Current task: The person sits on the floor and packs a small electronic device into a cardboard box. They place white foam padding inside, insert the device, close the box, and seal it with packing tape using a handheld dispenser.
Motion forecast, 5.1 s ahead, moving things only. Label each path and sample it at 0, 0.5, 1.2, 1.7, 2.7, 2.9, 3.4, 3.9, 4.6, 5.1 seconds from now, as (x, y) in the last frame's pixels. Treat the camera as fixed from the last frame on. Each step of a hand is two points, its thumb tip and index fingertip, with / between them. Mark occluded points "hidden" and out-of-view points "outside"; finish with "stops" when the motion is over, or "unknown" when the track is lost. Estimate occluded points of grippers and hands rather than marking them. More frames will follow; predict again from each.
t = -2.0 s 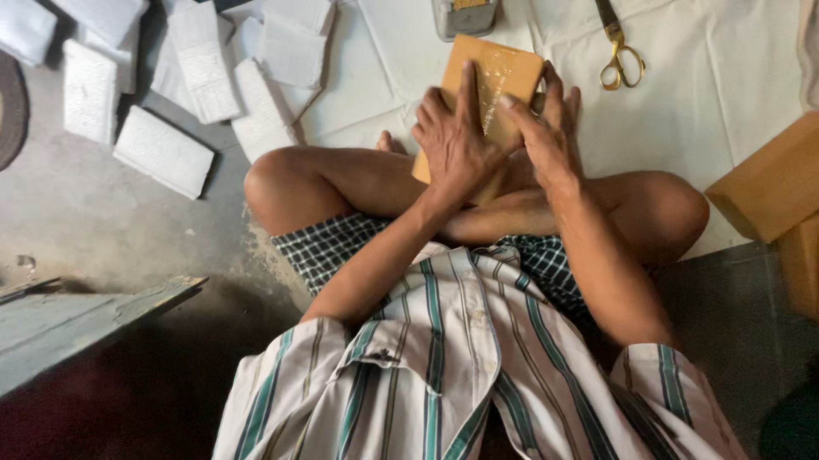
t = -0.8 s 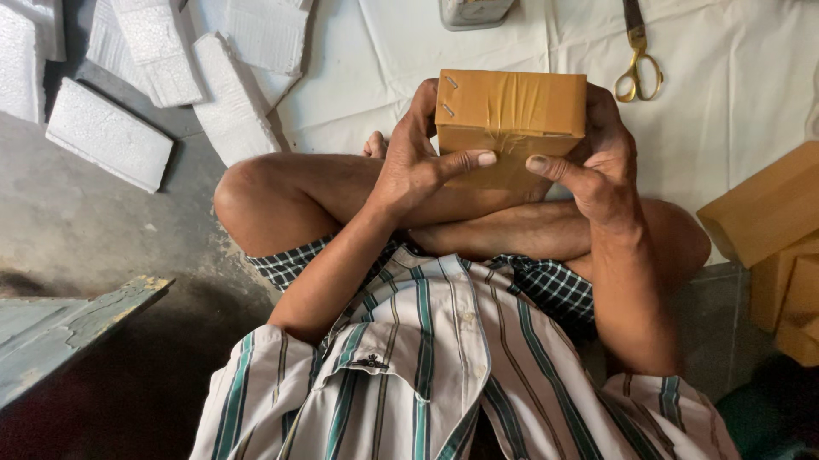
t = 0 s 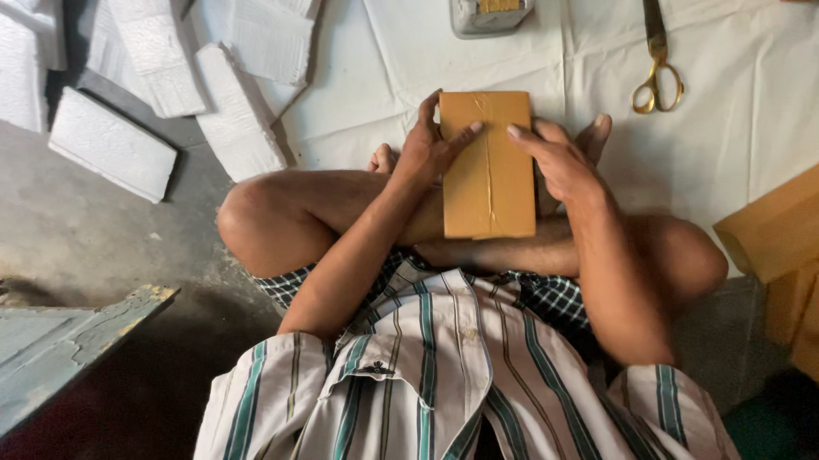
taped brown cardboard box: (488, 165) (487, 157) (487, 157) (487, 157) (487, 143) (491, 145) (493, 146) (494, 151) (480, 227) (496, 235)
strip of brown packing tape: hidden outside (496, 8) (491, 33) (488, 78) (489, 81) (482, 85) (478, 84) (483, 175) (502, 209)
left hand: (481, 125)/(438, 93) (470, 50)/(487, 30) (451, 35)/(481, 21) (495, 27)/(496, 36) (472, 70)/(466, 59) (474, 82)/(467, 72) (467, 86)/(459, 78) (467, 91)/(443, 92) (470, 192)/(441, 170) (491, 219)/(462, 202)
right hand: (514, 128)/(523, 129) outside (498, 21)/(502, 33) (491, 57)/(491, 72) (499, 85)/(499, 38) (496, 89)/(492, 45) (486, 96)/(483, 46) (491, 95)/(506, 99) (488, 189)/(512, 162) (507, 217)/(534, 187)

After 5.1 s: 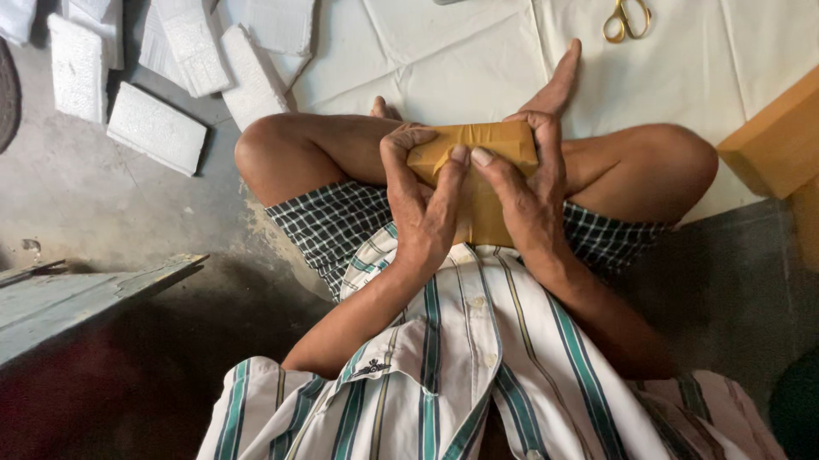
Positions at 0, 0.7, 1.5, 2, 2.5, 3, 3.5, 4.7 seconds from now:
taped brown cardboard box: (475, 176) (501, 181) (477, 172) (460, 79) (457, 104) (501, 117) (482, 90) (481, 160)
strip of brown packing tape: (473, 144) (499, 148) hidden hidden hidden hidden hidden hidden
left hand: (459, 154)/(429, 139) (462, 147)/(444, 116) (508, 158)/(499, 83) (381, 85)/(401, 79) (358, 80)/(399, 64) (401, 112)/(427, 116) (455, 142)/(440, 102) (490, 165)/(434, 117)
right hand: (482, 155)/(509, 121) (512, 148)/(525, 137) (557, 85)/(582, 47) (504, 131)/(550, 65) (504, 145)/(548, 77) (526, 127)/(585, 53) (507, 139)/(534, 119) (501, 177)/(536, 105)

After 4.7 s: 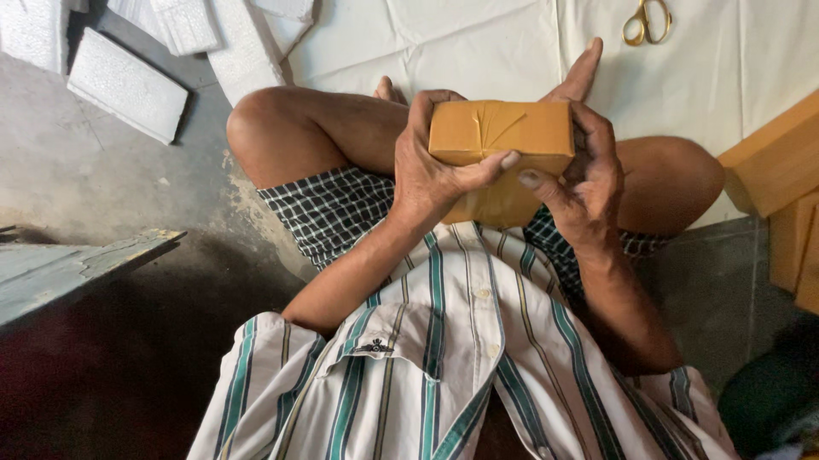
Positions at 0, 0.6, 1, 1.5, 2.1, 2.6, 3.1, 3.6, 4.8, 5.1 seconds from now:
taped brown cardboard box: (499, 153) (501, 154) (507, 110) (512, 102) (507, 114) (510, 149) (487, 153) (502, 111) stops
strip of brown packing tape: hidden hidden hidden hidden hidden hidden hidden outside outside (498, 13)
left hand: (511, 158)/(456, 106) (505, 194)/(464, 90) (461, 164)/(464, 155) (465, 142)/(466, 111) (543, 195)/(540, 133) (499, 117)/(500, 83) (481, 66)/(478, 85) (475, 5)/outside outside outside/(477, 31)
right hand: (523, 170)/(563, 102) (524, 182)/(559, 122) (538, 164)/(574, 166) (549, 160)/(582, 155) (557, 117)/(581, 68) (542, 119)/(549, 79) (522, 89)/(519, 89) outside (505, 9)/(506, 11) (496, 31)/(512, 13)

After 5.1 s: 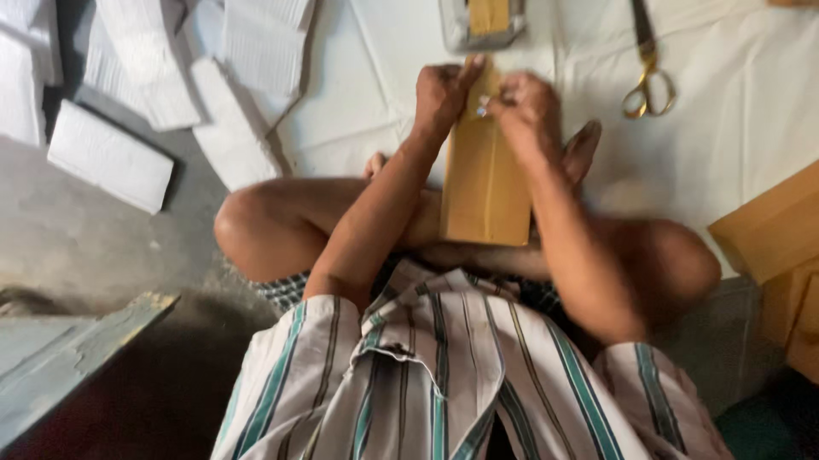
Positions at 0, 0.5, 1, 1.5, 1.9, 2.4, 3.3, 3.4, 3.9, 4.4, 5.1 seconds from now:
taped brown cardboard box: (488, 171) (492, 174) (488, 175) (492, 174) (482, 209) (475, 239) (493, 258) (497, 259) (486, 260) (475, 264) (482, 261)
strip of brown packing tape: (484, 89) (503, 107) (494, 110) (502, 114) (504, 150) (491, 207) (508, 261) (514, 263) (505, 266) (483, 271) (491, 267)
left hand: (480, 64)/(464, 102) (485, 106)/(479, 87) (480, 108)/(473, 99) (483, 113)/(430, 98) (482, 173)/(455, 128) (455, 206)/(450, 185) (480, 251)/(463, 258) (480, 252)/(465, 253) (482, 248)/(448, 208) (447, 240)/(447, 221) (441, 237)/(450, 219)
right hand: (482, 105)/(497, 88) (513, 111)/(513, 69) (503, 112)/(504, 72) (523, 103)/(560, 103) (507, 185)/(504, 158) (494, 220)/(521, 193) (503, 256)/(535, 239) (513, 258)/(540, 244) (540, 248)/(542, 231) (523, 255)/(523, 235) (548, 253)/(529, 234)

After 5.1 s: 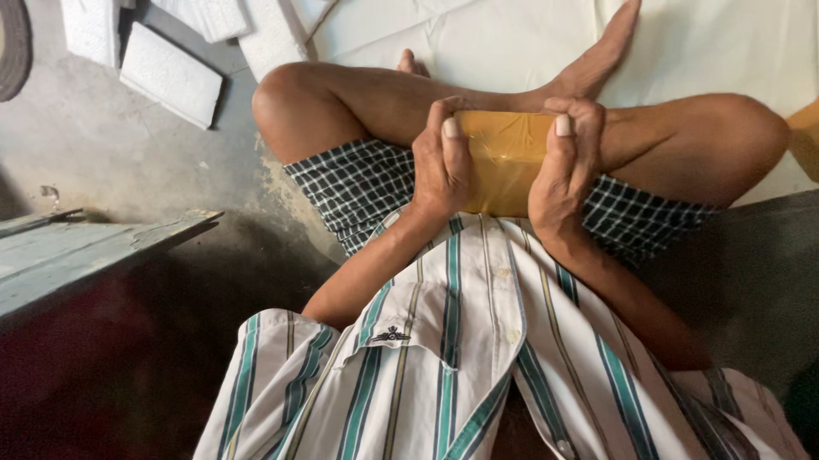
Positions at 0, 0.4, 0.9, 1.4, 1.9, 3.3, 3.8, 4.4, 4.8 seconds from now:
taped brown cardboard box: (504, 161) (497, 158) (485, 113) (490, 123) (495, 129) (524, 116) (521, 135) (528, 147) (533, 153)
left hand: (448, 117)/(462, 105) (493, 127)/(468, 63) (389, 40)/(401, 51) (408, 68)/(422, 55) (424, 83)/(430, 94) (419, 116)/(424, 94) (435, 124)/(436, 117) (442, 123)/(448, 126) (444, 126)/(452, 126)
right hand: (569, 123)/(549, 109) (559, 133)/(524, 117) (576, 105)/(571, 50) (591, 91)/(584, 81) (599, 92)/(551, 94) (583, 132)/(583, 57) (618, 61)/(580, 86) (587, 106)/(580, 112) (614, 115)/(575, 122)

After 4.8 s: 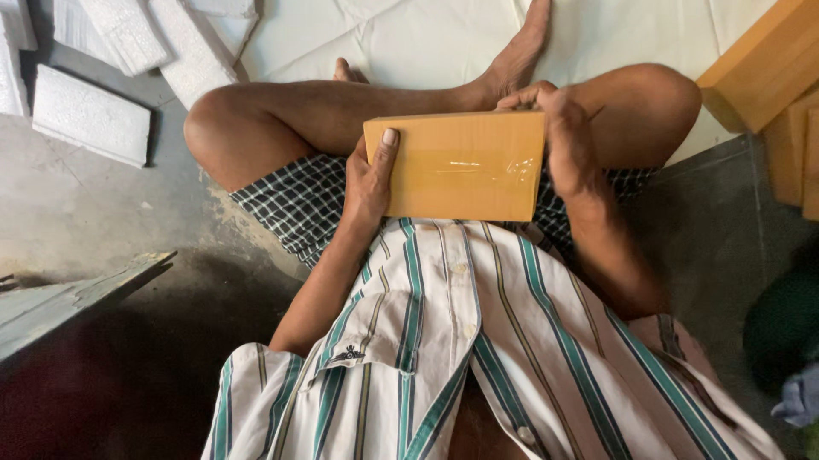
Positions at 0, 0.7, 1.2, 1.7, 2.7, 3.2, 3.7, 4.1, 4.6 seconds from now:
taped brown cardboard box: (457, 166) (446, 133) (443, 70) (794, 23) (788, 74) stops
left hand: (389, 138)/(400, 135) (399, 117)/(390, 119) (343, 76)/(368, 87) (431, 83)/(426, 84) (391, 72)/(378, 78) (393, 65)/(379, 64) (391, 70)/(378, 64) (398, 63)/(369, 25) outside/(332, 4)
right hand: (544, 111)/(513, 119) (456, 93)/(518, 5) (573, 4)/outside outside/(776, 64) outside outside outside outside outside

